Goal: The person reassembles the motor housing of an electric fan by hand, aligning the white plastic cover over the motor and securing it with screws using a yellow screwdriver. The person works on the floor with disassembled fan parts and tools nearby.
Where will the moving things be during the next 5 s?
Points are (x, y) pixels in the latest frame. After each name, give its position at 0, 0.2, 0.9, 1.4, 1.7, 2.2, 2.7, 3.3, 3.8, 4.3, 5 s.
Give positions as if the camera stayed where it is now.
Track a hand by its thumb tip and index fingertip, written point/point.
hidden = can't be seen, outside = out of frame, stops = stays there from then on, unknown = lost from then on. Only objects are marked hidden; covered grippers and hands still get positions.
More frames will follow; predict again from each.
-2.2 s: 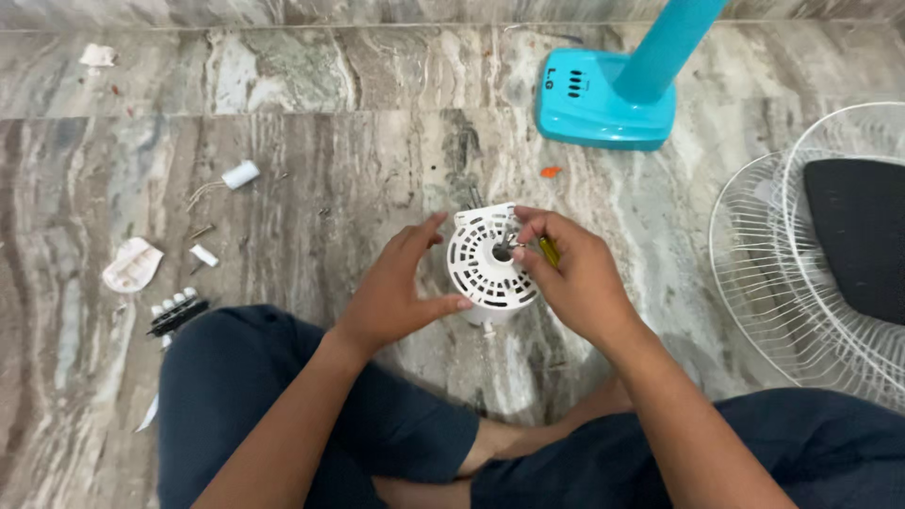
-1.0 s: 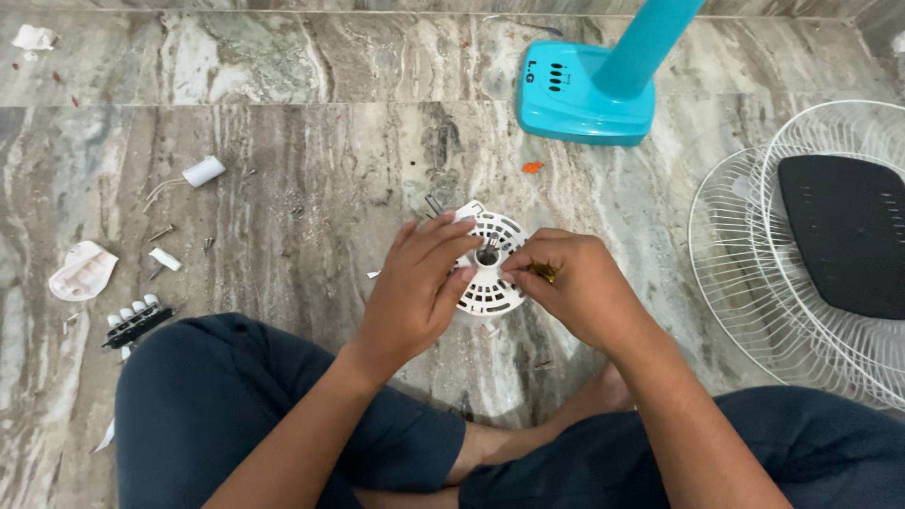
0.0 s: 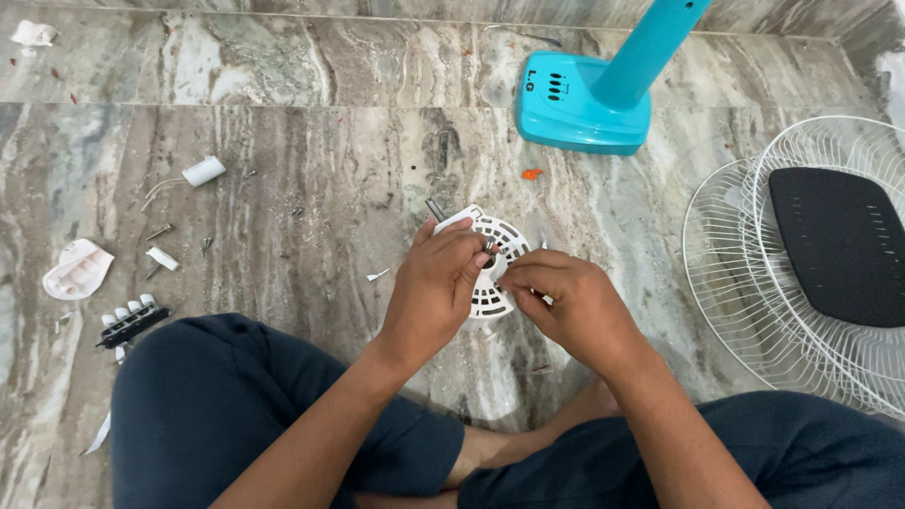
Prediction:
yellow screwdriver: hidden hidden (571, 266) (540, 268) (530, 276) (529, 275) (531, 269) (522, 263) (521, 262) (516, 257) (511, 263)
left hand: (485, 252)/(484, 251) (484, 254)/(485, 254) (490, 263)/(489, 258) stops
right hand: (514, 296)/(505, 281) (514, 296)/(500, 284) (592, 217)/(584, 198) (560, 238)/(558, 217) (537, 250)/(542, 230) (534, 255)/(541, 234) (556, 268)/(524, 241) (553, 257)/(530, 230) (539, 259)/(544, 231) (531, 259)/(535, 236) (534, 259)/(515, 233)

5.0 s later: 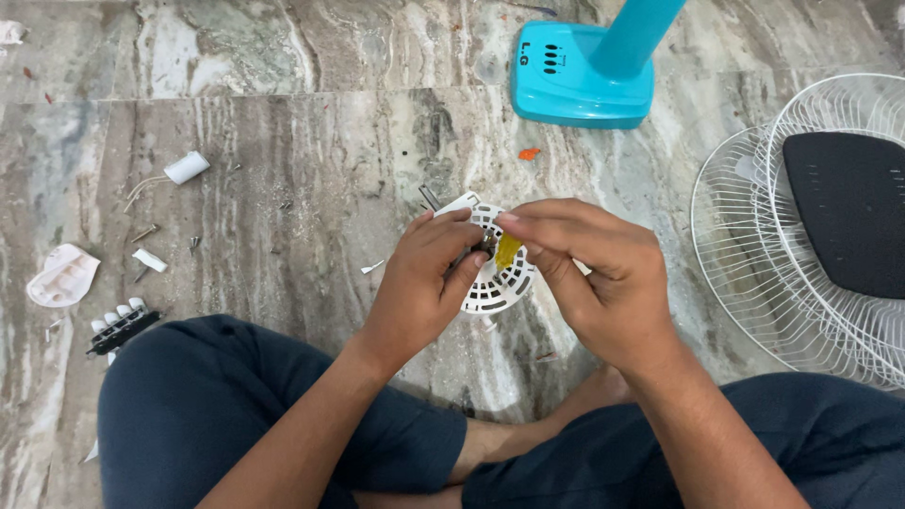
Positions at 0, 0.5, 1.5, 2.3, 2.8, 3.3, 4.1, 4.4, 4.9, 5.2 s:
yellow screwdriver: (506, 252) (520, 247) (519, 249) (513, 247) (523, 254) (519, 243) (519, 247) (519, 256) (526, 245) (532, 250)
right hand: (530, 247)/(509, 220) (547, 243)/(536, 217) (538, 238)/(531, 206) (528, 239)/(524, 208) (519, 246)/(519, 209) (507, 246)/(520, 210) (502, 259)/(513, 221) (522, 265)/(499, 212) (510, 263)/(518, 227) (509, 267)/(499, 207)

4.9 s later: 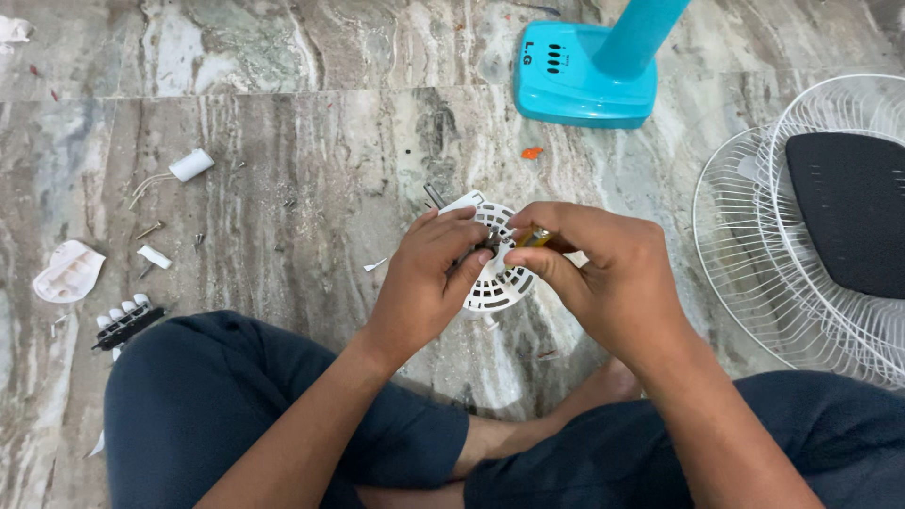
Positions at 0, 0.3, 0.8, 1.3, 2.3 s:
right hand: (513, 259)/(521, 223) (512, 264)/(502, 204) (515, 260)/(514, 217) (517, 262)/(501, 197) (525, 269)/(503, 211)

